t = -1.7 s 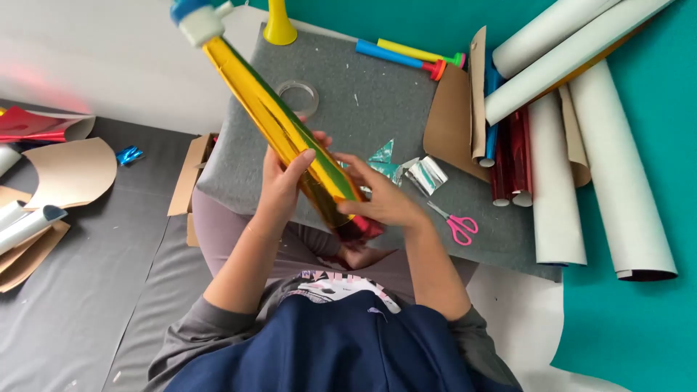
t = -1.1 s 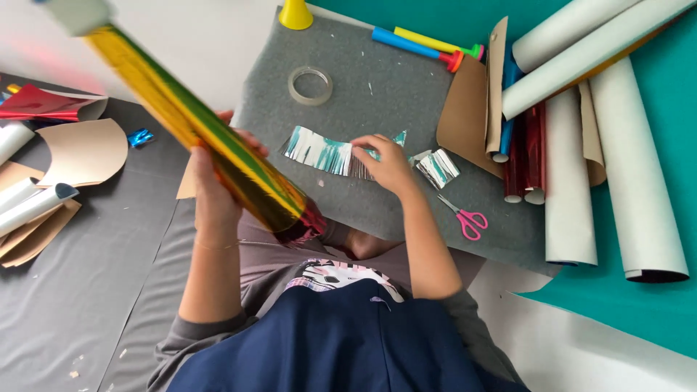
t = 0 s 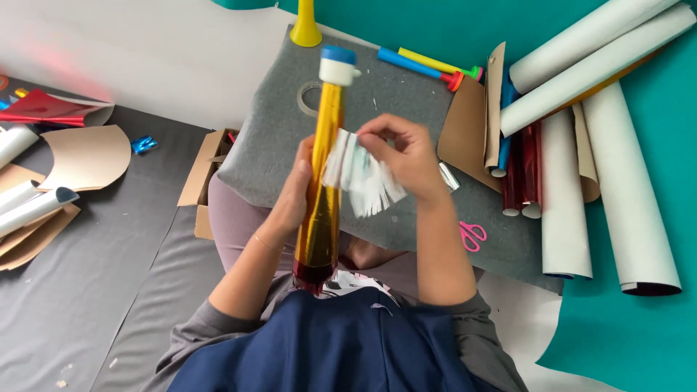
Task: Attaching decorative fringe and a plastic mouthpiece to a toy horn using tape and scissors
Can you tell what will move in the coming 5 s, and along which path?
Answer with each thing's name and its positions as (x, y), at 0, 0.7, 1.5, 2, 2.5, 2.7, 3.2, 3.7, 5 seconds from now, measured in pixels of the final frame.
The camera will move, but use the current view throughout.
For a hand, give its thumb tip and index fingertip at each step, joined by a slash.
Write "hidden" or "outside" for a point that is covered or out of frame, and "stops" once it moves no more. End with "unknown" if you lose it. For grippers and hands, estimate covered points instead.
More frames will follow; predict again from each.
gold foil toy horn with blue and white mouthpiece: (325, 174) (343, 194) (359, 173) (356, 183) (351, 188) (350, 193) (355, 202) (348, 168) (329, 133)
long silver foil fringe strip: (362, 172) (366, 183) (379, 174) (383, 179) (384, 173) (381, 178) (379, 187) (384, 158) (394, 151)
left hand: (306, 160)/(332, 136) (336, 176)/(362, 173) (354, 229)/(350, 124) (365, 213)/(369, 146) (347, 223)/(371, 163) (342, 226)/(378, 166) (330, 205)/(380, 215) (366, 194)/(351, 122) (357, 147)/(363, 113)
right hand: (356, 138)/(357, 134) (358, 170)/(362, 128) (376, 158)/(383, 136) (382, 162)/(386, 139) (396, 159)/(393, 153) (391, 160)/(397, 161) (394, 174)/(383, 141) (385, 141)/(393, 129) (396, 173)/(415, 152)

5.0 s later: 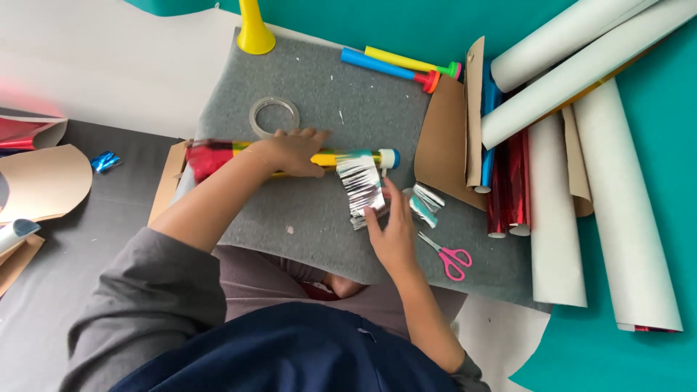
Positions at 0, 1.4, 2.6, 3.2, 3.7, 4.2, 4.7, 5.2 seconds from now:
long silver foil fringe strip: (360, 188) (359, 173) stops
roll of clear tape: (274, 118) (326, 294) (358, 382) (331, 358) (355, 382) (369, 358) (371, 361) (380, 356)
left hand: (323, 174)/(329, 132) (318, 324)/(317, 303) outside/(345, 372) (297, 317)/(322, 303) (318, 363)/(333, 344) (355, 350)/(368, 349) (347, 351)/(367, 364) (348, 362)/(366, 366)
right hand: (367, 207)/(387, 180) (362, 323)/(367, 302) outside outside/(352, 376) (384, 370)/(380, 352) (384, 348)/(372, 340) (390, 333)/(381, 326) (403, 321)/(402, 317)

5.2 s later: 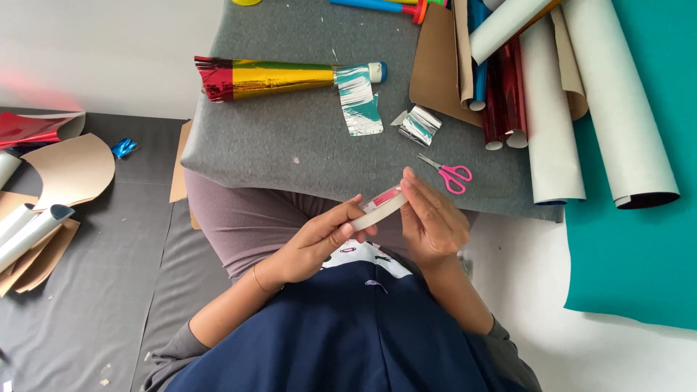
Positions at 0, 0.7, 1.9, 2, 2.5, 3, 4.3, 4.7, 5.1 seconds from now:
roll of clear tape: (380, 207) (351, 176) (357, 170) (357, 170) stops
left hand: (354, 225)/(372, 234) (361, 216)/(359, 198) (363, 201)/(363, 191) stops
right hand: (402, 190)/(400, 183) (370, 203)/(363, 184) (371, 186)/(356, 184) (371, 187)/(356, 182) (372, 182)/(357, 182) (372, 185)/(358, 185) (375, 182)/(357, 187) (374, 186)/(359, 188) (377, 190)/(360, 190)

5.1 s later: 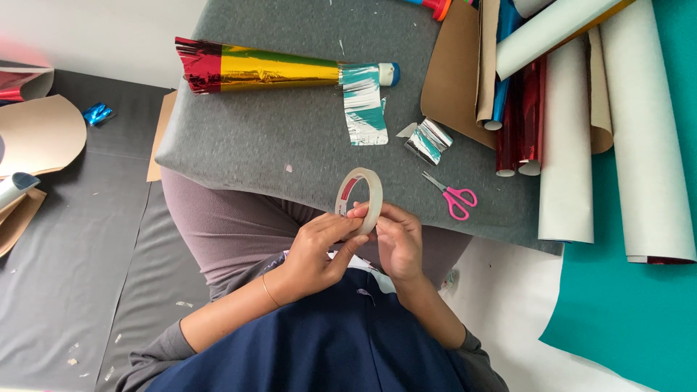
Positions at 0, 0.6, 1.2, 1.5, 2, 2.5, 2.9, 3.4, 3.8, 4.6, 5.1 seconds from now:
roll of clear tape: (358, 201) (351, 199) (346, 197) (348, 199) (369, 188) (374, 185) (374, 177) (378, 174) (367, 180) (370, 187) (371, 189)
pink-handled scissors: (452, 196) (452, 196) (452, 196) (452, 196) (452, 196) (452, 196) (452, 196) (452, 196) (452, 196) (452, 196) (406, 210)
left hand: (365, 238)/(366, 225) (363, 231)/(362, 217) (360, 230)/(365, 215) (359, 230)/(364, 215) (358, 216)/(370, 207) (390, 173)/(390, 154) (380, 165)/(379, 162) (379, 162)/(379, 163) (370, 153)/(371, 156) (379, 172)/(379, 165) (380, 176)/(381, 170)
right hand: (378, 220)/(358, 215) (383, 205)/(384, 186) (380, 210)/(376, 207) (382, 206)/(379, 211) (393, 185)/(392, 188) (392, 167)/(392, 167) (416, 148)/(396, 160) (347, 195)/(350, 176) (353, 205)/(357, 198) (464, 210)/(462, 199) (407, 227)/(408, 198)

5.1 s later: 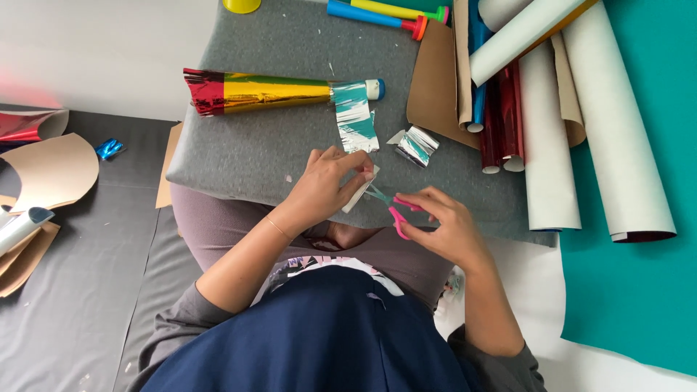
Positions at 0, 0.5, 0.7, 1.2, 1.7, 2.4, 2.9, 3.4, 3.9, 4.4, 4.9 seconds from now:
gold foil toy horn with blue and white mouthpiece: (283, 91) (283, 91) (283, 91) (283, 91) (283, 91) (283, 91) (283, 91) (283, 91) (284, 92) (281, 98) (303, 50)
long silver foil fringe strip: (355, 117) (355, 117) (355, 117) (355, 117) (355, 117) (355, 117) (355, 117) (355, 117) (355, 117) (354, 125) (366, 45)
roll of clear tape: (360, 189) (360, 190) (360, 190) (355, 191) (353, 191) (430, 189) (436, 185) stops
pink-handled scissors: (394, 207) (385, 204) (389, 200) (447, 198) (465, 183) stops
small piece of clear tape: hidden hidden hidden (357, 176) (353, 178) (336, 177) (359, 194) (358, 188) (371, 120) (386, 45) outside
left hand: (369, 178)/(370, 173) (368, 179)/(368, 175) (367, 179)/(368, 173) (359, 179)/(359, 173) (350, 179)/(352, 174) (334, 173)/(336, 178) (358, 196)/(359, 206) (355, 191)/(360, 201) (333, 117)/(333, 90) (325, 114)/(346, 86) (341, 58)/(363, 6)
right hand: (398, 225)/(396, 198) (389, 218)/(388, 197) (398, 211)/(394, 200) (443, 206)/(451, 197) (377, 202)/(382, 201) (409, 203)/(416, 201) (364, 200)/(361, 193) (358, 189)/(360, 190) (382, 95)/(389, 78) (373, 108)/(358, 59) (397, 35)/outside

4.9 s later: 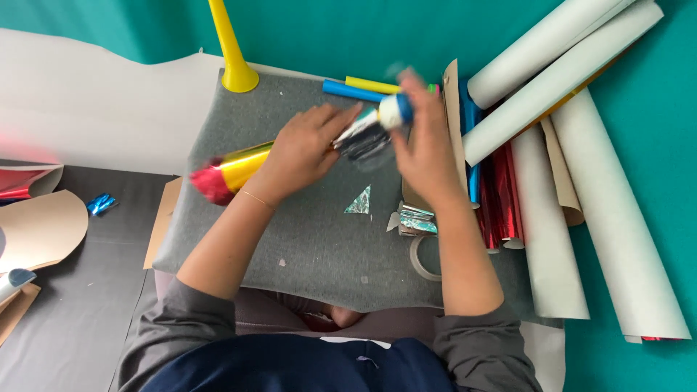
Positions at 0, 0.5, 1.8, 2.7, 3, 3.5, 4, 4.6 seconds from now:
gold foil toy horn with blue and white mouthpiece: (300, 147) (367, 104) (347, 127) (350, 129) (350, 124) (360, 125) stops
long silver foil fringe strip: (363, 138) (386, 85) (363, 132) (360, 140) (362, 140) (361, 123) (367, 132) (364, 130)
small piece of clear tape: (396, 69) hidden (405, 33) (409, 40) (402, 46) (415, 11) (419, 22) (422, 17)
left hand: (337, 147)/(359, 105) (385, 108)/(367, 45) (362, 114)/(370, 81) (359, 111)/(367, 102) (363, 98)/(363, 75) (385, 112)/(363, 84) (390, 120)/(364, 90) (392, 132)/(367, 100)
right hand: (393, 128)/(402, 80) (374, 85)/(452, 20) (357, 124)/(409, 43) (368, 135)/(412, 49) (368, 154)/(411, 56) (374, 100)/(426, 23) (388, 106)/(423, 32) (375, 108)/(425, 29)

